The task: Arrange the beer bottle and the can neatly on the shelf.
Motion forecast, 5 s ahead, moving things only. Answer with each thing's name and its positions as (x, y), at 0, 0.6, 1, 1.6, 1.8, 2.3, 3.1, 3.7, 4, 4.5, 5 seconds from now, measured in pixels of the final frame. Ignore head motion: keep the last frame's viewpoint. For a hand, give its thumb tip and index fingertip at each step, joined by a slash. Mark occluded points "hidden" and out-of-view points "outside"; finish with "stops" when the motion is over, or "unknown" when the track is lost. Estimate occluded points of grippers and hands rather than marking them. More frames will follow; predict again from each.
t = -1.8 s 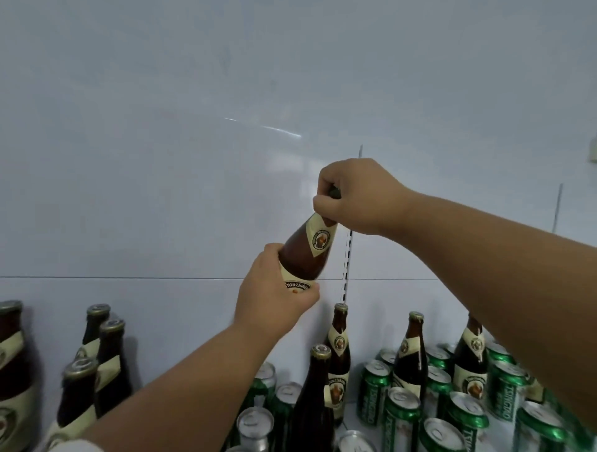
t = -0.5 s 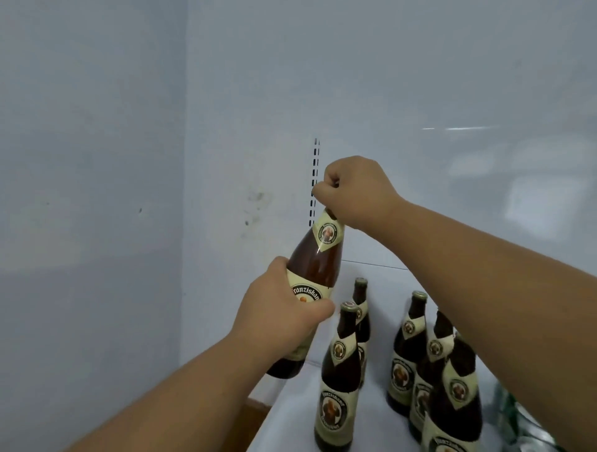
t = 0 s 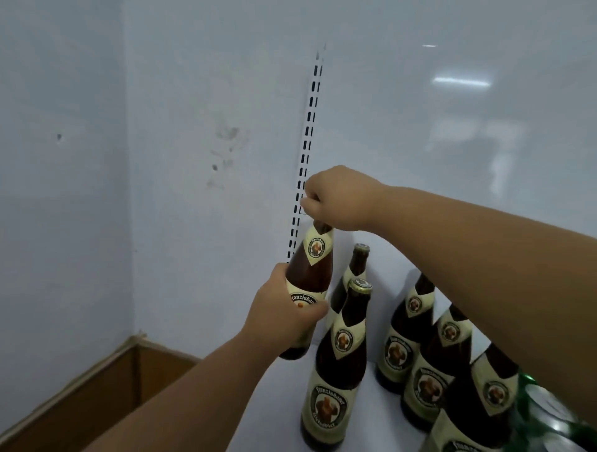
brown beer bottle with cream label: (306, 284) (318, 300) (319, 301) (314, 305) stops
brown beer bottle with cream label: outside outside outside outside outside outside outside (493, 198) (418, 201) (407, 280) (388, 332)
left hand: (331, 303)/(307, 276) (333, 318)/(315, 296) (336, 321)/(311, 294) (392, 226)/(395, 212) (489, 246)/(495, 231) outside outside (478, 60)/(459, 80) (434, 62)/(403, 85) (432, 179)/(414, 189) (424, 260)/(402, 257)
right hand: (304, 195)/(326, 204) (309, 240)/(324, 244) (313, 242)/(326, 239) (439, 211)/(445, 203) (555, 230)/(564, 225) outside outside (447, 220)/(480, 182) (387, 233)/(398, 192) (395, 291)/(400, 264) (452, 277)/(449, 278)

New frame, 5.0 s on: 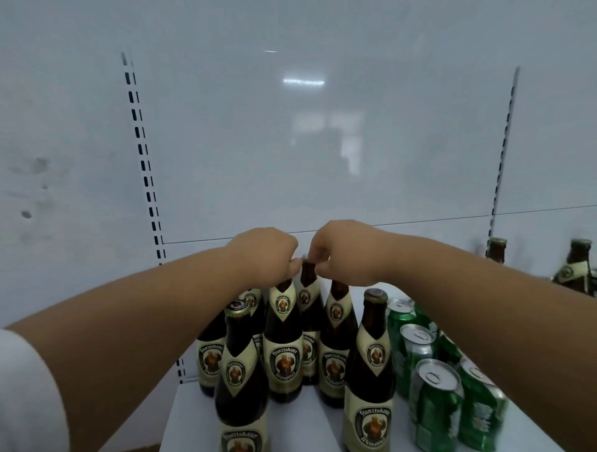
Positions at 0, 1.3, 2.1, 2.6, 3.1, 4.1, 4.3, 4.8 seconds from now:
brown beer bottle with cream label: (284, 337) hidden hidden hidden (288, 351) stops
brown beer bottle with cream label: (495, 253) (530, 292) (550, 180) (463, 146) (202, 221) (225, 335) (227, 343) (227, 344)
left hand: (300, 254)/(279, 258) (465, 238)/(455, 239) (537, 208)/(495, 184) (414, 188)/(389, 147) (233, 253)/(192, 211) (245, 353)/(238, 328) (238, 362)/(234, 347) (214, 339)/(209, 315)
right hand: (322, 264)/(322, 264) (497, 245)/(489, 238) (541, 113)/(537, 113) (469, 63)/(466, 79) (231, 101)/(242, 120) (214, 265)/(233, 272) (220, 281)/(235, 287) (224, 276)/(239, 261)

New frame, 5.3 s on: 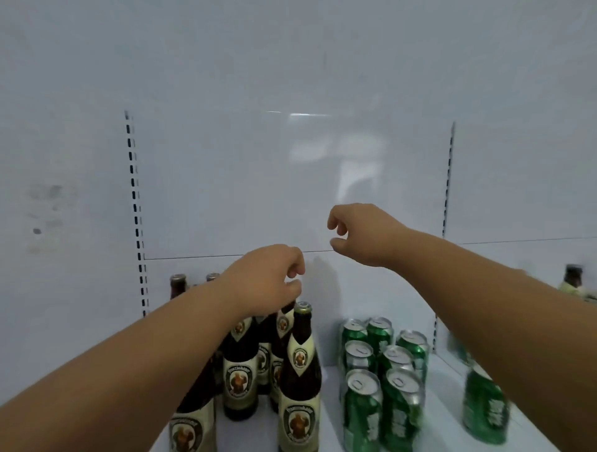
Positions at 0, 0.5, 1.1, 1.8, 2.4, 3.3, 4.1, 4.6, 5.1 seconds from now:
brown beer bottle with cream label: (572, 284) (572, 284) (572, 284) outside (537, 252) (334, 295) (322, 326) (316, 311) (316, 311)
left hand: (299, 278)/(304, 270) (512, 319)/(506, 314) (521, 305)/(515, 302) (546, 226)/(538, 234) (502, 189)/(498, 192) (330, 256)/(316, 254) (324, 290)/(311, 285) (343, 259)/(338, 247) (505, 309)/(498, 297)
right hand: (332, 238)/(330, 227) (531, 276)/(525, 267) (529, 282)/(538, 271) (542, 290)/(539, 271) (509, 279)/(491, 261) (322, 324)/(317, 308) (319, 337)/(333, 320) (370, 267)/(371, 252) (547, 287)/(549, 268)

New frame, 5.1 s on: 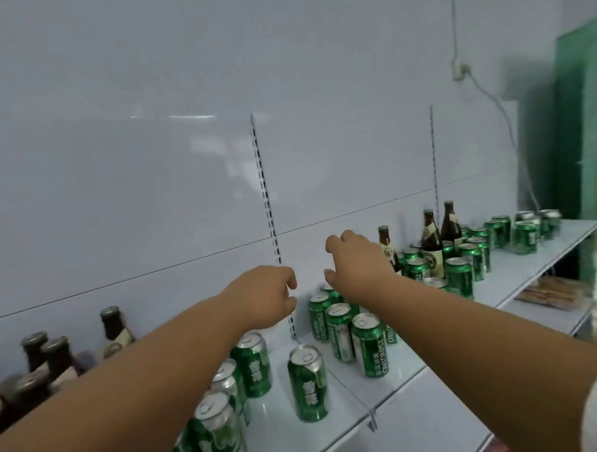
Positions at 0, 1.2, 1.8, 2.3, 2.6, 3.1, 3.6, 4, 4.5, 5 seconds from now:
brown beer bottle with cream label: (387, 253) (398, 261) (411, 205) (421, 314) outside outside outside outside outside outside
left hand: (295, 293)/(294, 282) (400, 257)/(385, 249) (428, 211)/(410, 198) (444, 301)/(430, 300) outside outside outside outside outside outside
right hand: (325, 262)/(328, 243) (385, 221)/(384, 222) (401, 163)/(408, 167) (424, 237)/(433, 240) (359, 426)/(374, 443) outside outside outside outside outside

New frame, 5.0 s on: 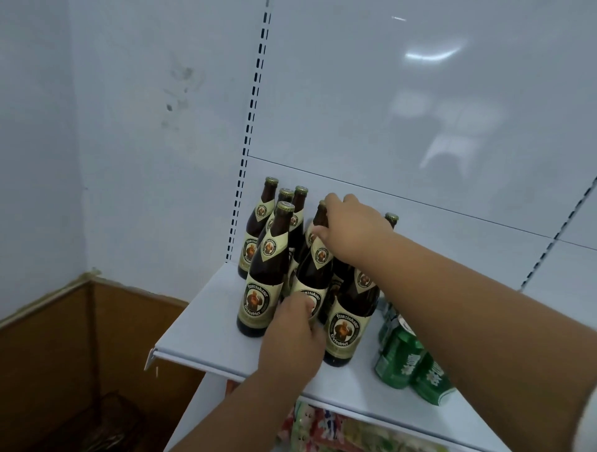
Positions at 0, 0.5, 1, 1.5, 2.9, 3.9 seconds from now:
brown beer bottle with cream label: outside outside outside outside outside (320, 331)
left hand: (316, 321)/(315, 312) (492, 323)/(501, 310) outside outside outside (429, 259)/(417, 269)
right hand: (316, 222)/(329, 209) (529, 248)/(531, 221) outside outside outside (347, 347)/(309, 380)

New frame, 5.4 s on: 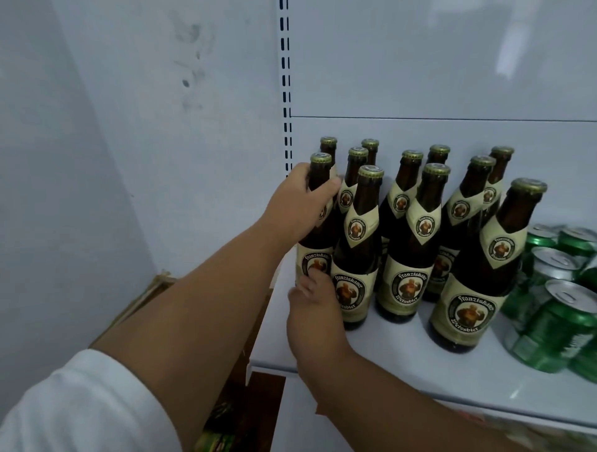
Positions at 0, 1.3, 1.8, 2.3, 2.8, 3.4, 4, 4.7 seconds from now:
left hand: (340, 176)/(332, 178) outside outside outside outside outside unknown

